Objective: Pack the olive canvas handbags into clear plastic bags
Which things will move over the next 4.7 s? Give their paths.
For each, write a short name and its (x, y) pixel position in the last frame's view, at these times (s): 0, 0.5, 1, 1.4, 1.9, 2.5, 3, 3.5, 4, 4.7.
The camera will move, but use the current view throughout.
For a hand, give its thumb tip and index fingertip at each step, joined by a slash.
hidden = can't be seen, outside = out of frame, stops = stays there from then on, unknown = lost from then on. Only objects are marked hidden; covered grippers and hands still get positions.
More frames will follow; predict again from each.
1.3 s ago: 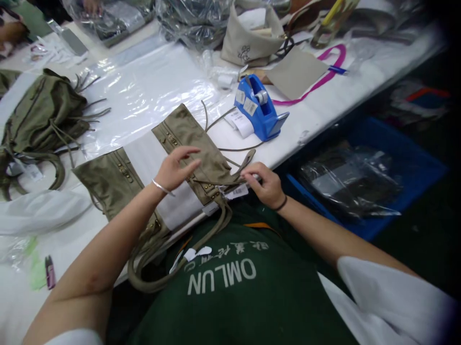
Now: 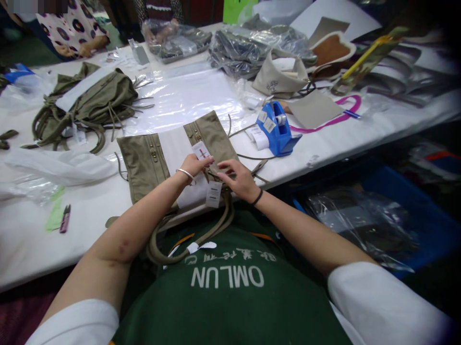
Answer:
olive canvas handbag with white wrap: (180, 165) (179, 162) (181, 165) (182, 163) (181, 166) (184, 168) (186, 169) (188, 179) (194, 187) (195, 185)
left hand: (216, 158)/(212, 162) (220, 189)/(209, 190) (211, 160)/(205, 157) (207, 168)/(201, 168) (200, 156)/(196, 155) (153, 158)/(152, 153) (132, 161)/(133, 166) (131, 158)/(117, 148) (141, 156)/(135, 152) (163, 126)/(161, 123)
right hand: (216, 177)/(214, 167) (220, 145)/(218, 144) (210, 160)/(205, 156) (211, 153)/(210, 151) (200, 166)/(197, 162) (206, 155)/(203, 148) (222, 141)/(225, 146) (218, 130)/(221, 120) (205, 132)/(206, 125) (205, 132)/(205, 127)

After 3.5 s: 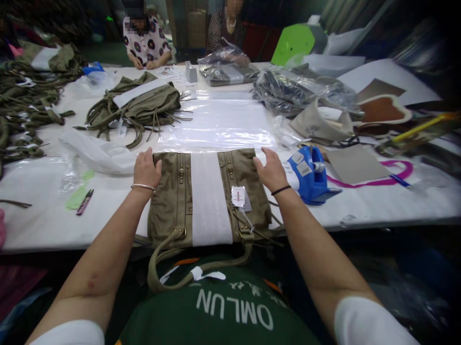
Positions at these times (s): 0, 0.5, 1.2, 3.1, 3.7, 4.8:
olive canvas handbag with white wrap: (209, 198) (210, 208) (211, 206) (209, 201) stops
clear plastic bag: hidden hidden (222, 130) (220, 143) (228, 175) (208, 107)
left hand: (163, 164)/(154, 151) (170, 162)/(165, 157) (197, 139)/(195, 136) (201, 133)/(196, 140) (230, 161)/(226, 166) (97, 59)/(105, 78)
right hand: (252, 160)/(257, 151) (236, 156)/(238, 150) (236, 156)/(237, 151) (221, 159)/(226, 168) (231, 167)/(227, 158) unknown

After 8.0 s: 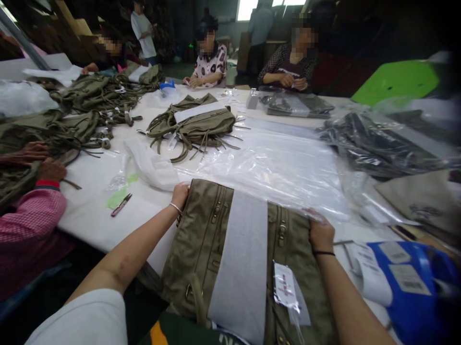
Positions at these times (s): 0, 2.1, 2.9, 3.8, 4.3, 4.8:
olive canvas handbag with white wrap: (243, 264) (244, 262) (241, 264) (237, 266) (263, 260) (271, 245)
clear plastic bag: (267, 177) (257, 187) (243, 263) (236, 277) (279, 240) (308, 198)
left hand: (190, 185)/(192, 189) (179, 212)/(179, 216) (139, 314)/(149, 311) outside/(153, 329) (110, 213)/(118, 215) outside
right hand: (310, 214)/(305, 211) (310, 233)/(301, 230) outside outside unknown

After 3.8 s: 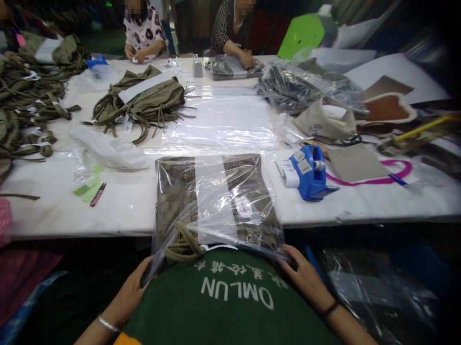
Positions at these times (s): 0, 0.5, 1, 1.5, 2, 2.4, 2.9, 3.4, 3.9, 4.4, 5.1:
olive canvas handbag with white wrap: (215, 203) (215, 172) (218, 163) (224, 134) (223, 191) (220, 181) (219, 182) (220, 179) (221, 185) (216, 173) (216, 180)
clear plastic bag: (215, 209) (218, 153) (226, 121) (229, 121) (221, 227) (221, 210) (220, 200) (220, 182) (221, 205) (218, 199) (216, 182)
left hand: (157, 276)/(164, 260) (93, 168)/(100, 177) outside (24, 118)/(33, 96) (137, 254)/(144, 237) (196, 149)/(186, 140) (188, 150)/(175, 144) (188, 153)/(177, 147) (175, 172)/(173, 168) (183, 147)/(174, 135) (190, 152)/(183, 144)
right hand: (282, 262)/(279, 257) (387, 156)/(363, 150) unknown

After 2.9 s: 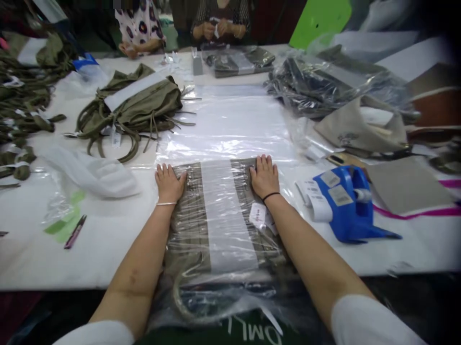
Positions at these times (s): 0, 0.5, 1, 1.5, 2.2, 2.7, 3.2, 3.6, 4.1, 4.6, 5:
olive canvas handbag with white wrap: (225, 216) (226, 209) (227, 219) (221, 204) (221, 209) (219, 206) (217, 205) (219, 208) (218, 222) stops
clear plastic bag: (226, 241) (225, 213) (228, 247) (224, 240) (221, 213) (220, 240) (219, 242) (222, 248) (213, 279) stops
white barcode label: hidden hidden hidden hidden hidden hidden hidden (320, 208) (201, 279) (213, 282) (226, 301)
left hand: (186, 177)/(171, 168) (187, 179)/(173, 171) (170, 206)/(168, 199) (179, 175)/(168, 160) (189, 177)/(180, 166) (184, 207)/(177, 192) (175, 231)/(177, 215) (176, 236)/(180, 222) (193, 285)/(200, 279) (205, 299)/(199, 279) (212, 305)/(209, 280)
right hand: (253, 172)/(259, 160) (256, 174)/(259, 163) (272, 192)/(277, 185) (266, 173)/(281, 160) (251, 175)/(257, 163) (257, 196)/(264, 182) (309, 225)/(314, 211) (331, 222)/(326, 209) (219, 293)/(198, 283) (224, 317)/(202, 305) (226, 312)/(220, 276)

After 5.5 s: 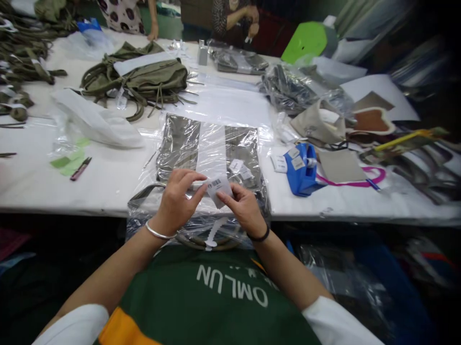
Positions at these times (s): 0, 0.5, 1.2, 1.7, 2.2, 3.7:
white barcode label: (218, 189) (218, 185) (223, 193) (225, 191) (202, 173) hidden
left hand: (207, 187)/(207, 181) (210, 189)/(209, 171) (217, 195)/(223, 188) (217, 185)/(217, 185) (203, 170)/(201, 173) (185, 145)/(186, 139)
right hand: (219, 194)/(218, 195) (223, 192)/(218, 195) (225, 195)/(221, 196) (232, 194)/(226, 190) (294, 175)/(294, 168) (197, 125)/(198, 130)

